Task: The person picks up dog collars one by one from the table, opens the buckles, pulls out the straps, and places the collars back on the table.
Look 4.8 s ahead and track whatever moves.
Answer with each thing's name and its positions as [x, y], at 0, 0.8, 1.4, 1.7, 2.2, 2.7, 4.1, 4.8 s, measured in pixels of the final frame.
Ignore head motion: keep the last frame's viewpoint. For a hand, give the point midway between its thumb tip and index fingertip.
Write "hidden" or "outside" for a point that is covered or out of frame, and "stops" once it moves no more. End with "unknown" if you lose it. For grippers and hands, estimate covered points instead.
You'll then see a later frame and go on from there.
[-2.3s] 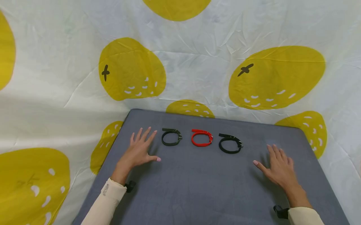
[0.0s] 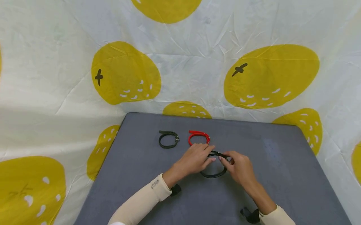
black dog collar: [214, 164] [205, 180] [201, 182] stops
left hand: [219, 155] [213, 176] [208, 181] [207, 181] [207, 181] [210, 185] [209, 190] [208, 187]
right hand: [224, 159] [215, 179] [209, 183] [210, 183] [212, 183] [213, 187] [218, 192] [215, 189]

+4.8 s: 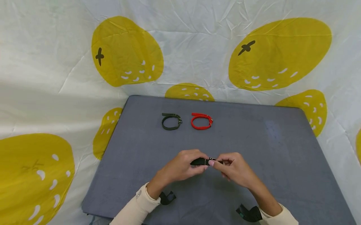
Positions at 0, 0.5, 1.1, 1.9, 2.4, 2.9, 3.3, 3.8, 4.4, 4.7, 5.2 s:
left hand: [212, 166] [211, 166] [210, 168] [208, 165] [207, 164] [210, 160] [209, 163] [208, 163] [208, 163] [208, 161] [209, 156]
right hand: [218, 168] [222, 167] [223, 173] [218, 163] [216, 163] [213, 161] [210, 166] [210, 163] [214, 161] [217, 160] [217, 168]

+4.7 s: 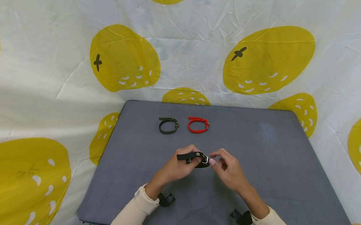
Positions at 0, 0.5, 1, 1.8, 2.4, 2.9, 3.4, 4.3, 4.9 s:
left hand: [205, 161] [206, 156] [212, 168] [212, 168] [209, 166] [210, 168] [209, 170] stops
right hand: [213, 160] [214, 167] [214, 170] [218, 171] [213, 166] stops

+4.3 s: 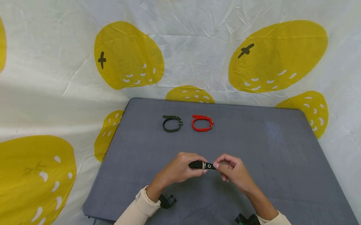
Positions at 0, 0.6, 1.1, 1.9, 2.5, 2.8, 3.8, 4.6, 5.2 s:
black dog collar: [204, 166] [204, 165] [205, 163] [207, 161] [208, 161] [206, 164] [210, 176] [208, 182] [206, 182]
left hand: [211, 170] [210, 169] [209, 166] [206, 162] [193, 153] [178, 144] [167, 167] [161, 174] [159, 175]
right hand: [219, 166] [219, 169] [219, 167] [227, 165] [231, 160] [241, 153] [256, 172] [260, 188] [260, 190]

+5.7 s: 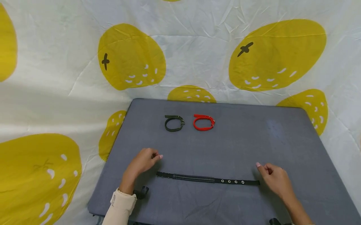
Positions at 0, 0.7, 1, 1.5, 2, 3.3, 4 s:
red dog collar: [204, 122] [204, 122] [205, 123] [204, 127] [204, 131] [205, 151] [207, 158]
left hand: [163, 161] [199, 125] [205, 120] [203, 121] [202, 126] [206, 148] [214, 160]
right hand: [265, 170] [219, 128] [217, 120] [215, 125] [215, 128] [220, 153] [218, 162]

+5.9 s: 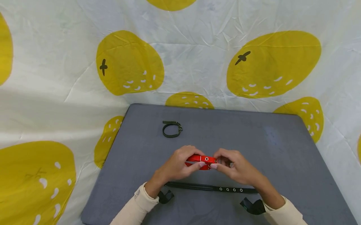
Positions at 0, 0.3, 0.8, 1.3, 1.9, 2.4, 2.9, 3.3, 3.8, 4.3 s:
red dog collar: [201, 161] [202, 162] [203, 162] [204, 159] [203, 161] [204, 159] [207, 154] [209, 153] [209, 157] [211, 159]
right hand: [217, 167] [216, 168] [221, 168] [218, 162] [218, 165] [218, 164] [222, 158] [219, 155] [218, 162] [214, 164]

